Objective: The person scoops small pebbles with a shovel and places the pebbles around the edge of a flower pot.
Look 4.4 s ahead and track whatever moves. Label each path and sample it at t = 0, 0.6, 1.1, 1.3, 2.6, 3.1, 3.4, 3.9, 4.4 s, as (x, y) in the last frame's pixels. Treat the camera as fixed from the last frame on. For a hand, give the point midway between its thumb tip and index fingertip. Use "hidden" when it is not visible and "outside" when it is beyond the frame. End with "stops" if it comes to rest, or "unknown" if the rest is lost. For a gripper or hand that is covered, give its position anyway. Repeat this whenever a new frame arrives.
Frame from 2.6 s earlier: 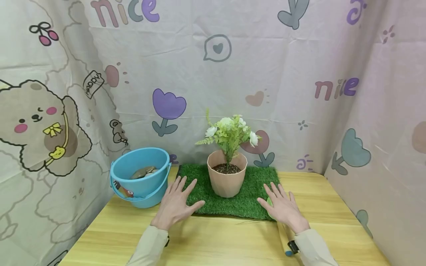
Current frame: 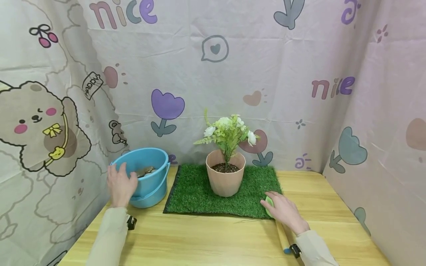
blue plastic bucket: (140, 178) (140, 178) (138, 183) (136, 186) (133, 191) (132, 199) (131, 204) (140, 210) (157, 216)
left hand: (120, 168) (106, 170) (104, 174) (101, 177) (96, 179) unknown
right hand: (260, 198) (262, 200) (262, 202) (262, 202) (261, 205) (265, 205) (268, 206) stops

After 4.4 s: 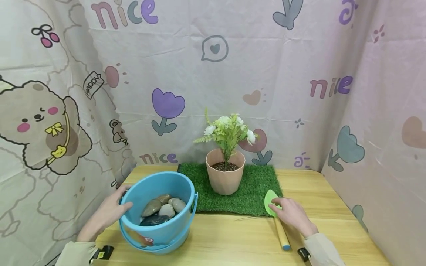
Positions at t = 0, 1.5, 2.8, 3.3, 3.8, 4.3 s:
blue plastic bucket: (158, 213) (201, 217) (220, 218) stops
green shovel with wooden handle: (277, 218) (277, 218) (276, 216) (275, 207) (264, 190) (251, 190)
left hand: (126, 198) (168, 197) (190, 190) stops
right hand: (268, 205) (268, 210) (275, 219) (274, 211) (265, 197) (253, 196)

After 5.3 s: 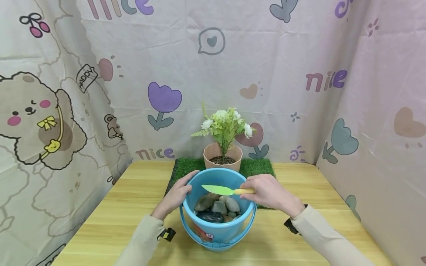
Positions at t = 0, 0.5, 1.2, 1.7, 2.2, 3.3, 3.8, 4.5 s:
green shovel with wooden handle: (234, 192) (234, 196) (235, 202) (232, 199) (227, 196) (230, 187) stops
brown oval pebble: (204, 203) (204, 203) (204, 203) (204, 203) (205, 204) (204, 189) (206, 186) (206, 186)
right hand: (236, 198) (236, 202) (238, 204) (232, 200) (226, 198) (231, 190) stops

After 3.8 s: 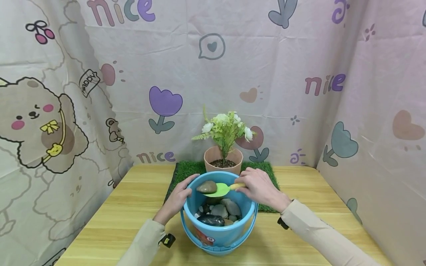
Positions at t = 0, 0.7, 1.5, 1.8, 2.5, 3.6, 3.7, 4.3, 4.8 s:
green shovel with wooden handle: (230, 188) (231, 188) (238, 180) (239, 175) (241, 162) (231, 161) stops
brown oval pebble: (206, 187) (207, 188) (214, 179) (215, 173) (221, 159) (216, 163) stops
right hand: (231, 189) (231, 189) (240, 182) (241, 177) (242, 165) (231, 163) stops

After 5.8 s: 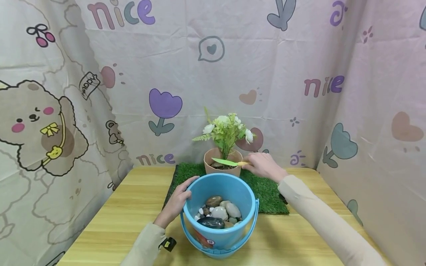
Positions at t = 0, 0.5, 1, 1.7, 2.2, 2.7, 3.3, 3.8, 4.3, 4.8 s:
green shovel with wooden handle: (237, 164) (236, 170) (236, 177) (233, 200) (234, 215) (232, 215) (228, 206) (225, 199) (226, 196) (227, 189)
black oval pebble: (211, 222) (211, 222) (211, 222) (211, 222) (211, 222) (207, 218) (207, 210) (206, 201) (205, 196) (206, 192)
right hand: (238, 168) (237, 174) (237, 181) (235, 201) (239, 215) (239, 214) (229, 209) (225, 202) (227, 197) (228, 191)

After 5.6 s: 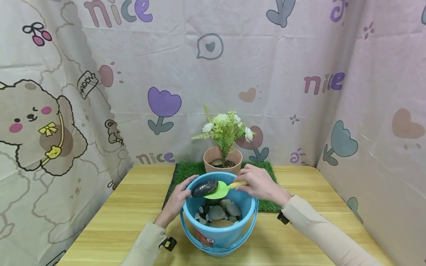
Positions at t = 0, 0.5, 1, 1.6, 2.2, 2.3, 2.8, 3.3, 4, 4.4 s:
green shovel with wooden handle: (230, 186) (235, 183) (237, 183) (240, 178) (242, 168) (242, 166) (240, 160) (235, 160) stops
black oval pebble: (205, 188) (210, 183) (212, 182) (215, 177) (219, 165) (219, 163) (220, 156) (217, 157) (217, 162) (215, 163)
right hand: (231, 189) (236, 185) (238, 185) (241, 181) (243, 170) (243, 169) (240, 163) (234, 162) stops

